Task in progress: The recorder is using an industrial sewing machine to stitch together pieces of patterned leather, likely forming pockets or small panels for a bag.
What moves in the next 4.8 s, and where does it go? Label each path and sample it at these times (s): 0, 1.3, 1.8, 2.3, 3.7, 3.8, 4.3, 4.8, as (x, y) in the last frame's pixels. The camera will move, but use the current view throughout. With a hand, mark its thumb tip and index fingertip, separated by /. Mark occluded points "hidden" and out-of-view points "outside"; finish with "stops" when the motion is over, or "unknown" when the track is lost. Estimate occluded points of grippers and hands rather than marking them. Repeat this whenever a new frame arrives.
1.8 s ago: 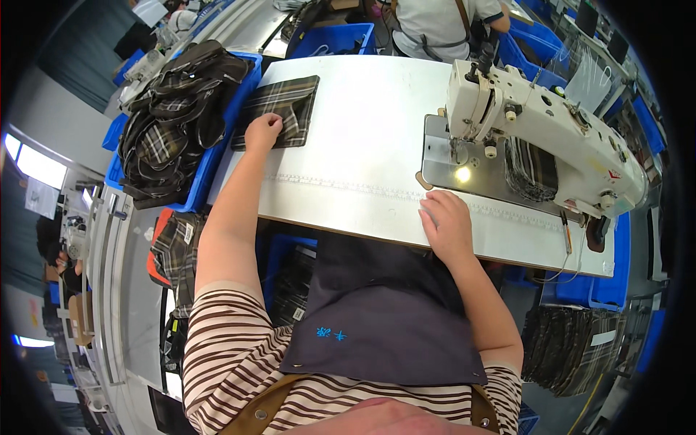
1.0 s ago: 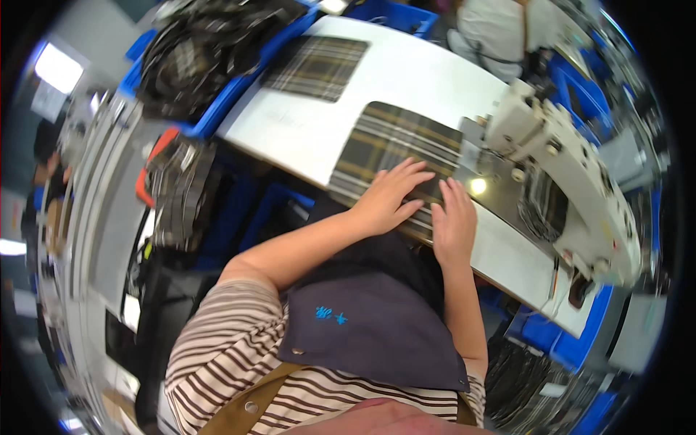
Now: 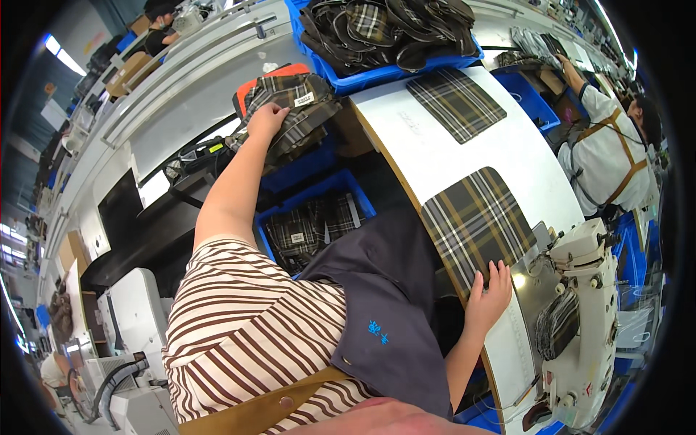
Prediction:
plaid panel with gray strip: (291, 109) (519, 238) (503, 240) (513, 252) (520, 260) (521, 259) (520, 256) (515, 260)
left hand: (288, 111)/(280, 112) (530, 183)/(525, 181) (518, 232)/(513, 226) (511, 236)/(507, 229) (510, 263)/(520, 262) (512, 262)/(522, 261) (515, 263)/(524, 262) (497, 282)/(512, 271)
right hand: (481, 275)/(493, 264) (470, 271)/(485, 257) (460, 283)/(474, 275) (460, 295)/(467, 288) (469, 309)/(476, 299) (472, 307)/(478, 298) (475, 307)/(481, 297) (468, 313)/(482, 299)

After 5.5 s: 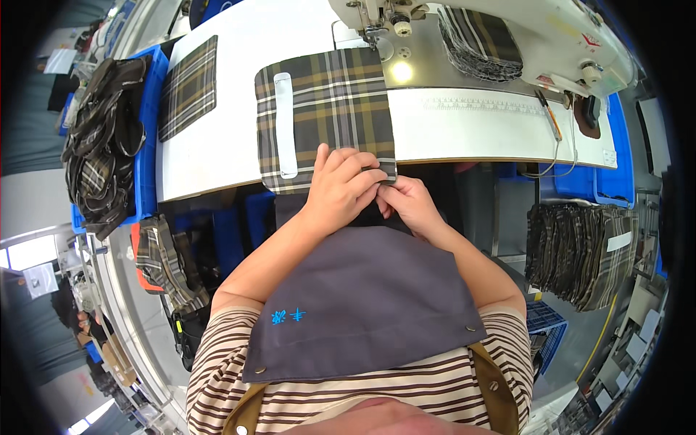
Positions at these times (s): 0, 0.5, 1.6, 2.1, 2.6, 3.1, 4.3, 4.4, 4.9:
plaid panel with gray strip: (325, 117) (325, 118) (317, 102) (314, 79) (313, 61) (310, 43) (311, 30) stops
left hand: (371, 184)/(379, 174) (375, 186)/(382, 177) (379, 149)/(387, 115) (379, 122)/(383, 90) (377, 97)/(377, 67) (370, 72)/(360, 55) (366, 47)/(363, 31) (366, 47)/(363, 30) (327, 35)/(319, 21)
right hand: (378, 187)/(376, 195) (380, 189)/(372, 195) (396, 163)/(392, 155) (396, 133)/(393, 127) (395, 107)/(393, 103) (387, 89)/(385, 78) (392, 87)/(390, 68) (393, 87)/(391, 69) (392, 94)/(389, 79)

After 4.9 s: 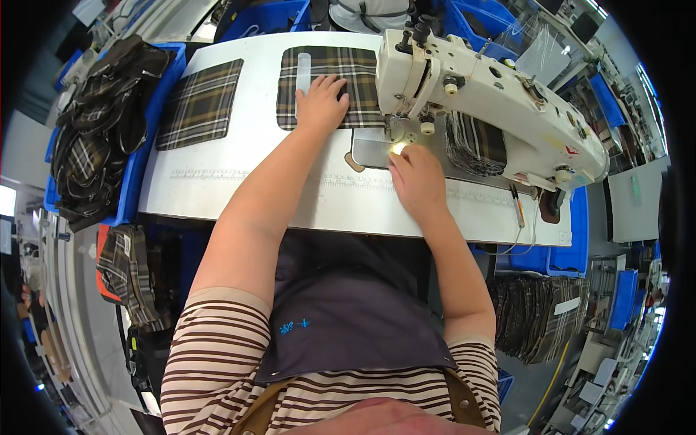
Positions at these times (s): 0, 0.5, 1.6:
plaid panel with gray strip: (331, 87) (331, 201) (556, 310)
left hand: (345, 97)/(341, 81) (331, 227)/(342, 198) (322, 193)/(335, 168)
right hand: (391, 172)/(393, 158) (371, 244)/(359, 241) (571, 340)/(576, 350)

